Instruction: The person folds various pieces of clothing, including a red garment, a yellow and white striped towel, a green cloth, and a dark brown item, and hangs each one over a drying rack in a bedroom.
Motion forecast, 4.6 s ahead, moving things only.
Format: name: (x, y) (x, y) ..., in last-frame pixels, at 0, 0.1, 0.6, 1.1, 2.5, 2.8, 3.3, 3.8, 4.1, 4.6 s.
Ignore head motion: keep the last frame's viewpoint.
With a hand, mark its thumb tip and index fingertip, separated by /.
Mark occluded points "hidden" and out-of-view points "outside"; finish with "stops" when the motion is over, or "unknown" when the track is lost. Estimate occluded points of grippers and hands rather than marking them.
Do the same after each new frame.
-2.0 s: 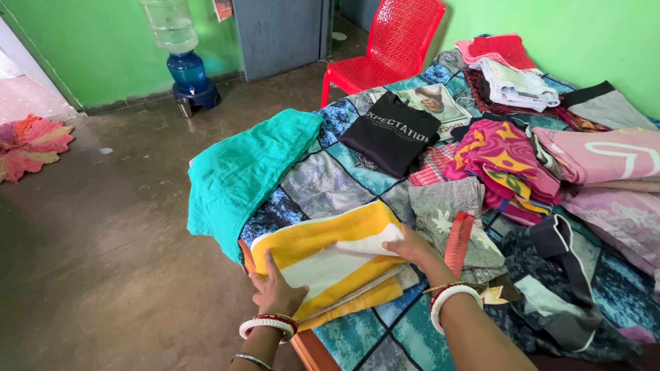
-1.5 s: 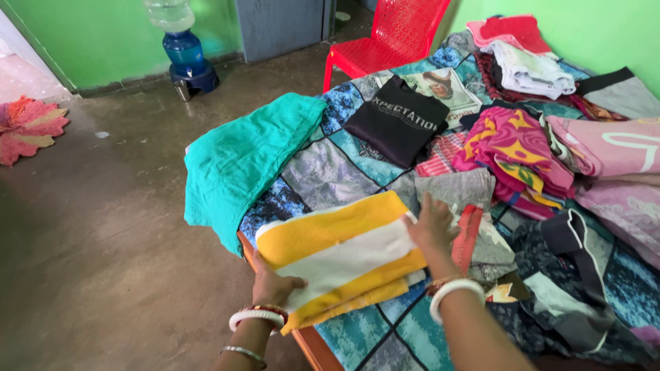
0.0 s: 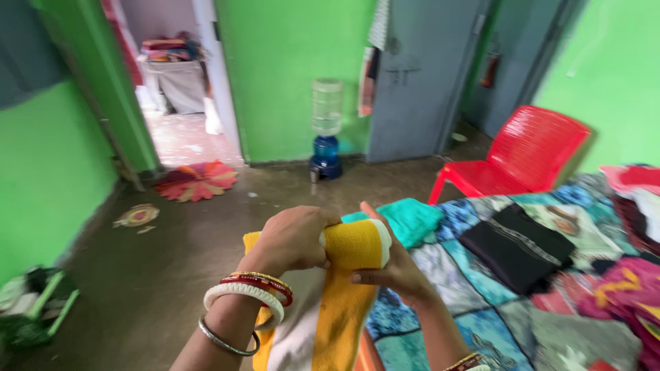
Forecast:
yellow and white striped towel: (315, 304) (296, 300) (192, 275) outside outside outside outside outside stops
left hand: (322, 266)/(334, 228) (297, 261)/(306, 223) (114, 278)/outside outside unknown
right hand: (351, 278)/(363, 214) (327, 266)/(333, 221) (203, 228)/(203, 193) outside unknown

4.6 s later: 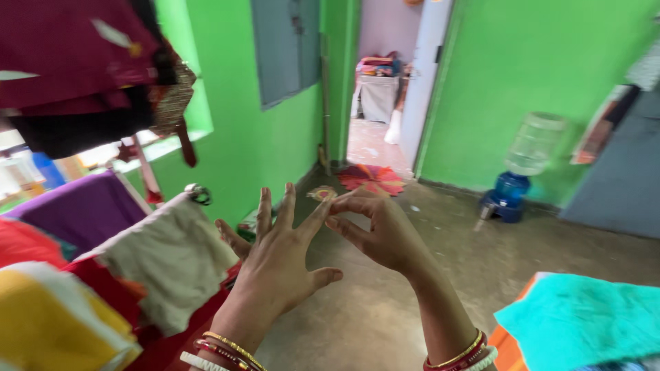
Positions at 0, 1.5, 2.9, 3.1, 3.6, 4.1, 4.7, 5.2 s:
teal green cloth: (588, 325) (588, 325) (582, 333) (580, 334) (586, 327) (608, 268) (556, 229) (495, 223)
left hand: (340, 282)/(330, 199) outside (624, 360)/(622, 335) (622, 362)/(618, 337) (620, 367)/(610, 344) (621, 243)/(572, 208) (571, 195)/(566, 184) (507, 182)/(504, 175)
right hand: (331, 224)/(324, 208) outside outside outside outside outside (612, 204)/(612, 188) (550, 188)/(551, 168)

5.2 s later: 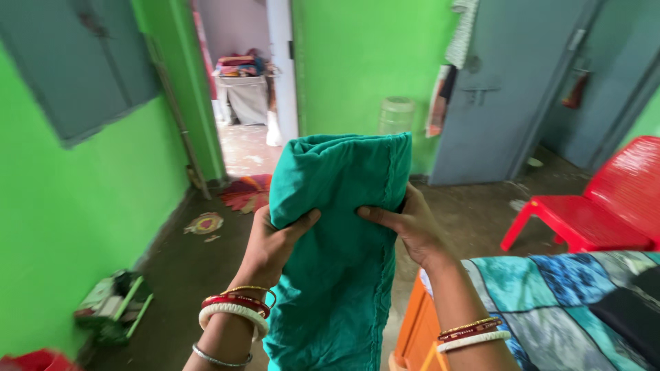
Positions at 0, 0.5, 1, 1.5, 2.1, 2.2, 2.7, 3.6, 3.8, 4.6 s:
teal green cloth: (335, 247) (280, 261) (232, 258) outside hidden hidden hidden outside outside hidden
left hand: (317, 212)/(317, 199) (256, 211)/(250, 205) (195, 221)/(187, 219) outside unknown
right hand: (361, 211)/(363, 180) (311, 244)/(351, 159) outside/(190, 302) outside unknown

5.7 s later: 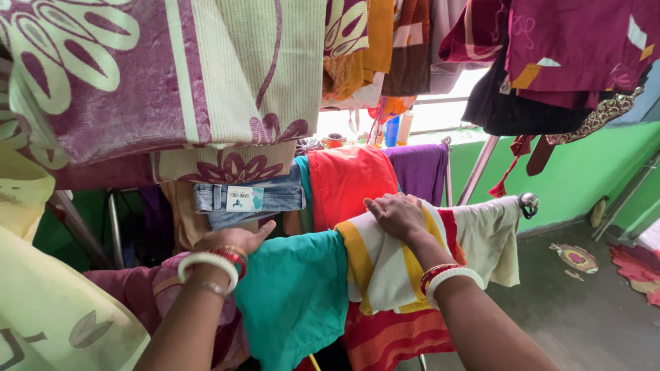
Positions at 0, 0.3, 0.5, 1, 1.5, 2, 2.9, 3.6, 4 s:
teal green cloth: (292, 291) (294, 292) (292, 269) (315, 251) (359, 169) (430, 86) (349, 191) (349, 207) (345, 203)
left hand: (273, 226)/(240, 240) (267, 233)/(255, 218) (267, 208)/(254, 186) (328, 260)/(337, 238) (324, 245)/(297, 191) (325, 151)/(330, 114) (328, 193)/(326, 196) (346, 223)/(337, 220) (329, 225)/(331, 220)
right hand: (367, 201)/(374, 212) (360, 208)/(363, 201) (335, 204)/(338, 194) (332, 199)/(327, 199) (422, 130)/(390, 118) (435, 100)/(424, 73) (330, 136)/(347, 125) (316, 142)/(326, 136) (319, 145)/(326, 138)

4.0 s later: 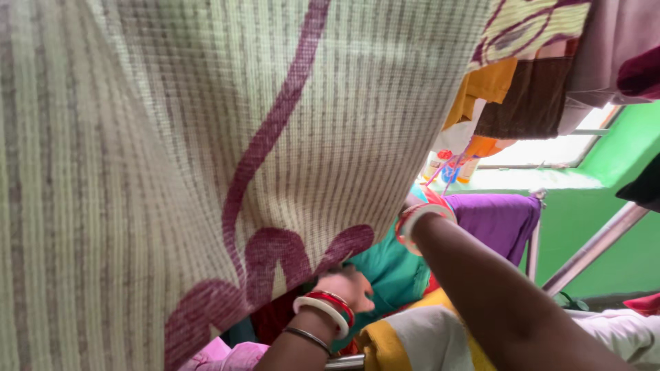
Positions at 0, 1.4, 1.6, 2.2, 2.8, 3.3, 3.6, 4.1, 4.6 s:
teal green cloth: (390, 270) (356, 265) stops
left hand: (366, 308)/(368, 296) outside/(454, 234) outside/(599, 286) unknown
right hand: (352, 180)/(361, 168) (531, 350)/(491, 274) outside unknown

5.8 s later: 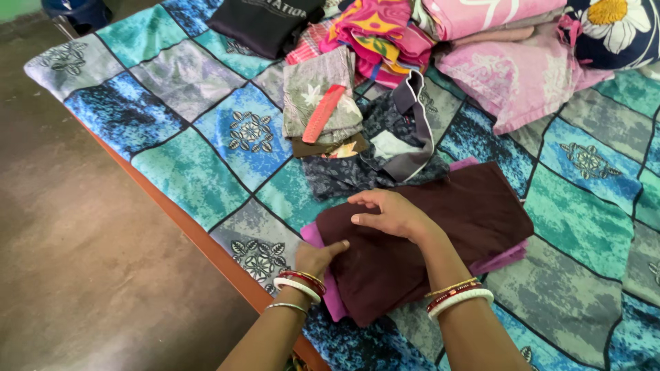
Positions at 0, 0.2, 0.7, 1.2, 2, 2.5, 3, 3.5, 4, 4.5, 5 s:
dark brown and purple folded garments: (418, 245) (419, 241) (267, 203) hidden hidden hidden hidden hidden hidden hidden hidden
left hand: (346, 244)/(327, 248) (352, 234)/(321, 225) (301, 129)/(276, 65) (4, 13)/outside unknown
right hand: (356, 221)/(351, 202) (351, 216)/(345, 196) (312, 142)/(290, 12) (100, 39)/outside unknown

